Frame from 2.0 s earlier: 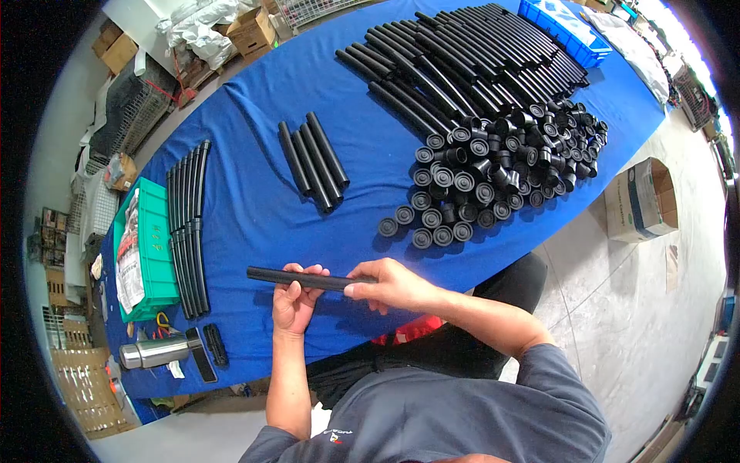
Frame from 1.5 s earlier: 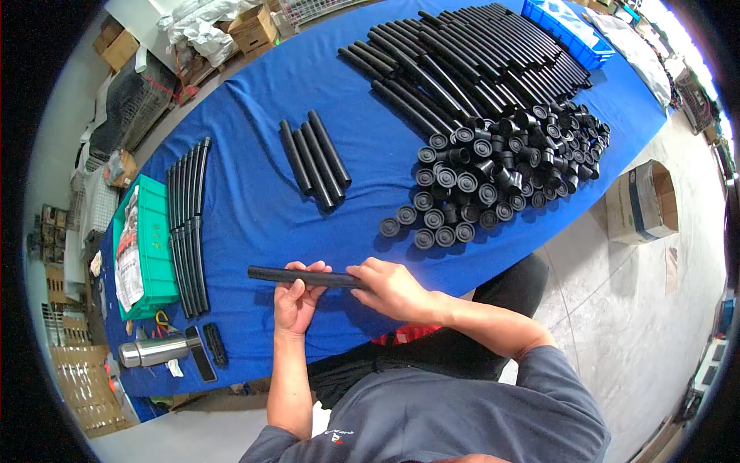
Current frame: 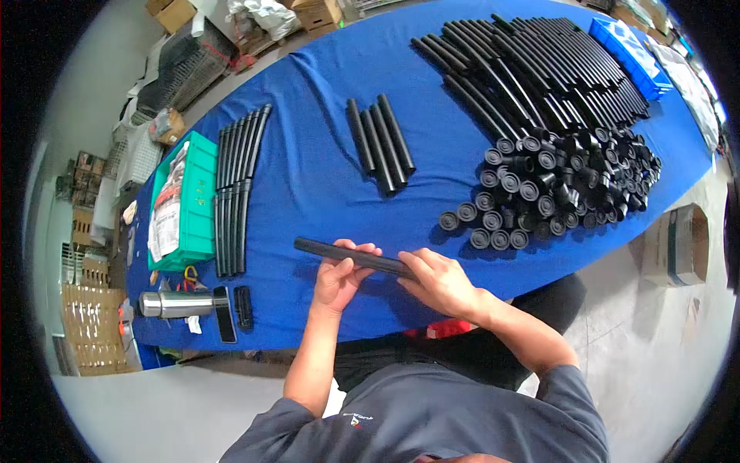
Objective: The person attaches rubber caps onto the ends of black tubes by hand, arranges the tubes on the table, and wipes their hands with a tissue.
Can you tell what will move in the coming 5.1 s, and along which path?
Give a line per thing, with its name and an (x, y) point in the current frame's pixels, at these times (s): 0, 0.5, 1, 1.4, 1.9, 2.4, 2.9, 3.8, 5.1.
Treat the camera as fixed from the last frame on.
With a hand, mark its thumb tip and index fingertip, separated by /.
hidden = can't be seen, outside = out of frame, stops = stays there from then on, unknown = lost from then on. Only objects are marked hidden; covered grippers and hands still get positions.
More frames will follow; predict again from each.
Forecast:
black tube with rubber cap: (363, 258) (363, 260) (364, 259) (362, 259) (362, 260) (365, 264) (366, 259) (368, 250) (248, 219)
left hand: (350, 262)/(353, 244) (349, 263)/(351, 245) (349, 262)/(353, 245) (349, 263)/(353, 245) (345, 263)/(350, 245) (347, 265)/(351, 247) (347, 261)/(355, 244) (362, 278)/(357, 260) (255, 221)/(244, 215)

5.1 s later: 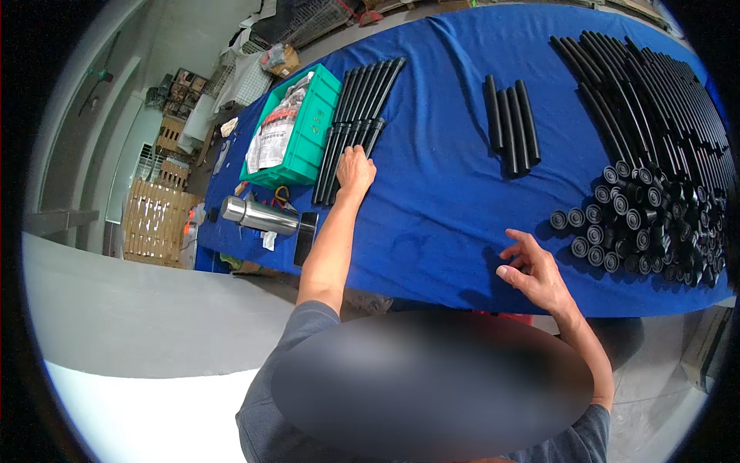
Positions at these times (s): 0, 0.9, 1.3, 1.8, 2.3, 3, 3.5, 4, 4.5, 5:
white tissue: (268, 240) (268, 240) (268, 240) (269, 239) (257, 260) (451, 267) (440, 265) (433, 302) (432, 299) (417, 296)
left hand: (369, 161)/(359, 153) (372, 161)/(361, 152) (337, 221)/(332, 235) (270, 241)/(257, 238) (256, 265)/(256, 254) (429, 273)/(427, 262) (408, 259)/(422, 245) (394, 258)/(413, 263) (414, 289)/(451, 293) (389, 340)/(434, 311)
right hand: (500, 271)/(510, 234) (500, 272)/(506, 237) (501, 274)/(501, 254) (502, 263)/(504, 253) (505, 262)/(506, 254) (469, 260)/(465, 256) (474, 257)/(468, 255) (463, 294)/(462, 285) (463, 308)/(468, 289) (449, 326)/(466, 300)

